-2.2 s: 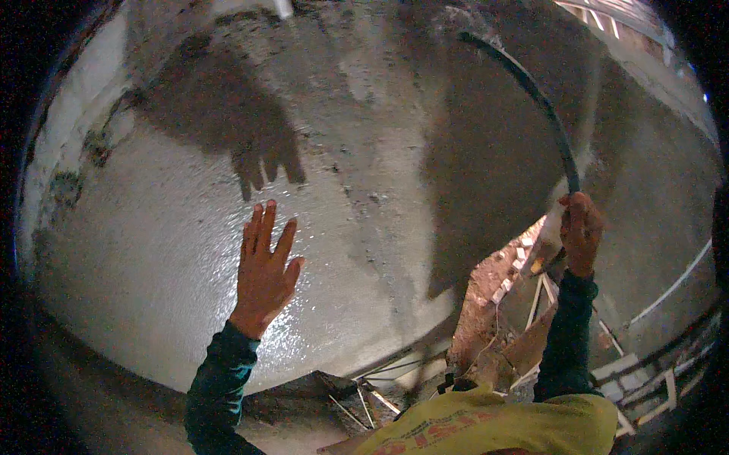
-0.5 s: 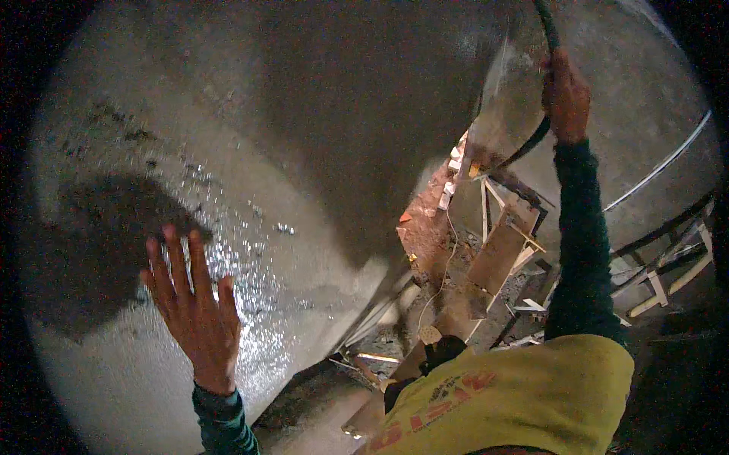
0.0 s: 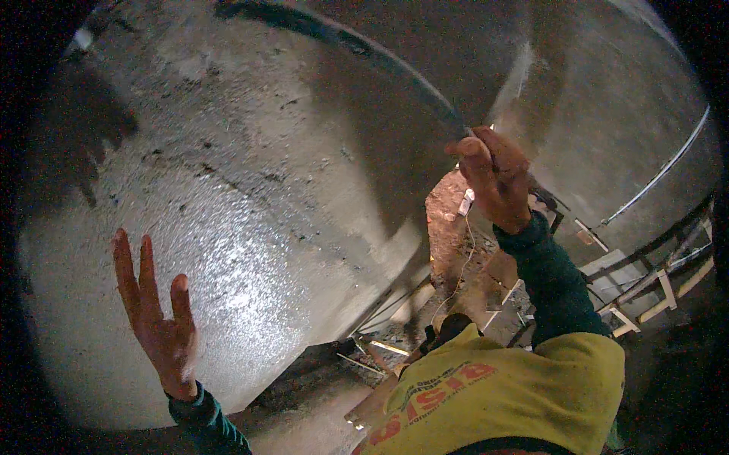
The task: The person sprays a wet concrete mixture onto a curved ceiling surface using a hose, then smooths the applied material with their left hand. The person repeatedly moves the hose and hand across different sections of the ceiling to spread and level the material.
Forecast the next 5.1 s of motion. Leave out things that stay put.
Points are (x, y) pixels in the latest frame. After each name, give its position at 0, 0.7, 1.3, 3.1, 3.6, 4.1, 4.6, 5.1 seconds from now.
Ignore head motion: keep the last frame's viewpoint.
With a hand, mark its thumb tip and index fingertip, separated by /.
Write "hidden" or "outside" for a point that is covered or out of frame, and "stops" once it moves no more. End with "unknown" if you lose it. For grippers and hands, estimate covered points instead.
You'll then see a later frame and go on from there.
long dark green hose: (453, 123) (221, 244) (113, 335) (205, 296) (286, 256) (406, 193) (523, 75) (555, 4)
left hand: (177, 275)/(146, 236) (130, 345)/(117, 326) (68, 346)/(69, 341) (98, 309)/(91, 284) (154, 265)/(157, 230) (245, 278)/(243, 256) (279, 186)/(273, 150) (298, 127)/(280, 98)
right hand: (461, 141)/(454, 147) (232, 264)/(248, 250) (126, 342)/(130, 329) (217, 311)/(220, 282) (304, 272)/(313, 249) (415, 215)/(421, 199) (530, 92)/(518, 101) (552, 6)/(549, 17)

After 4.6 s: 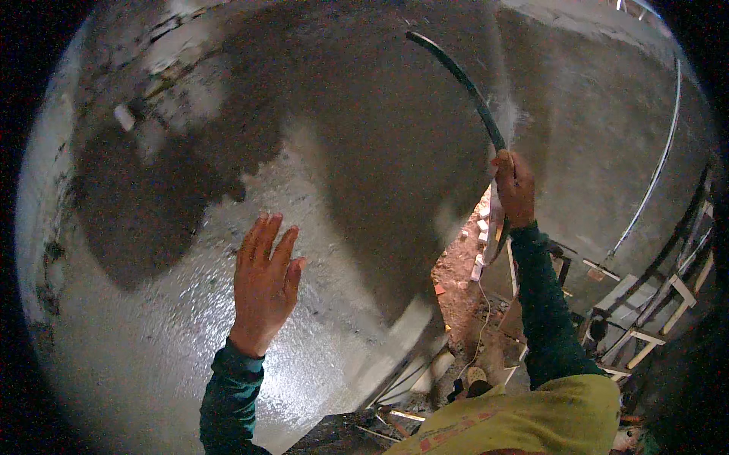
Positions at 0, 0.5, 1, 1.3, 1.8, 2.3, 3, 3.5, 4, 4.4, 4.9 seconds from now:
long dark green hose: (498, 141) (525, 55) (521, 62) (512, 129) (462, 176) (234, 296) (103, 408) (173, 362) (354, 231) (468, 240) hidden
left hand: (299, 260)/(293, 231) (313, 212)/(296, 186) (319, 211)/(303, 182) (295, 244)/(286, 216) (214, 363)/(200, 348) (170, 394)/(160, 380) (95, 412)/(89, 409) (128, 380)/(128, 380) (235, 342)/(243, 342) (286, 329)/(283, 320) (299, 275)/(288, 250)
right hand: (504, 156)/(498, 166) (523, 59)/(523, 70) (522, 73)/(522, 73) (519, 150)/(508, 148) (470, 193)/(452, 195) (251, 314)/(257, 301) (109, 427)/(113, 412) (196, 359)/(187, 348) (367, 254)/(368, 255) (454, 195)/(452, 191) unknown

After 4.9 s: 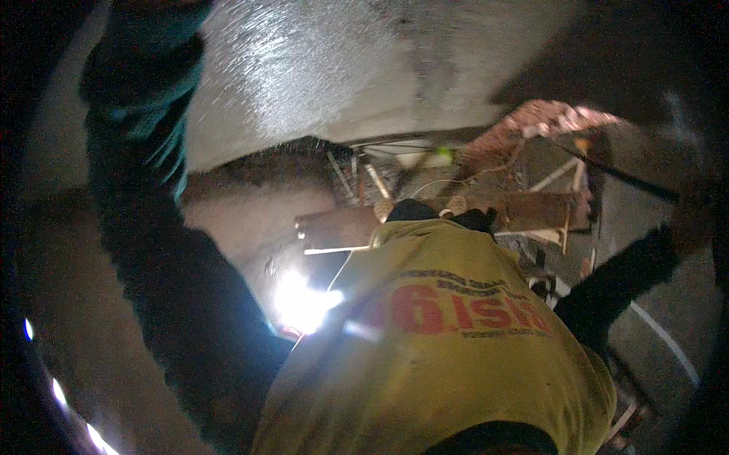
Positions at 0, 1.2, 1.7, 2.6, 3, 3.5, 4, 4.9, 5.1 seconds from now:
long dark green hose: hidden hidden hidden (660, 178) (598, 156) (498, 126) (523, 131) (488, 125) (502, 136)

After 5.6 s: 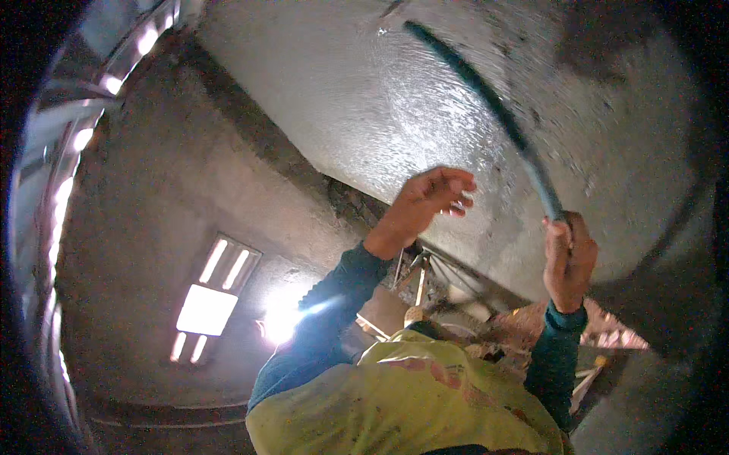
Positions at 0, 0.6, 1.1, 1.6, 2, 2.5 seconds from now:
long dark green hose: (551, 205) (403, 32) (380, 18) (521, 100) (412, 61) (277, 41)
left hand: (459, 182)/(470, 174) (415, 107)/(373, 76) (410, 110)/(376, 78) (403, 108)/(372, 78) (316, 51)/(315, 38) (247, 28)/(250, 26)
right hand: (548, 233)/(545, 225) (401, 45)/(418, 50) (404, 44)/(373, 31) (496, 132)/(524, 133) (412, 94)/(411, 84) (281, 50)/(300, 46)

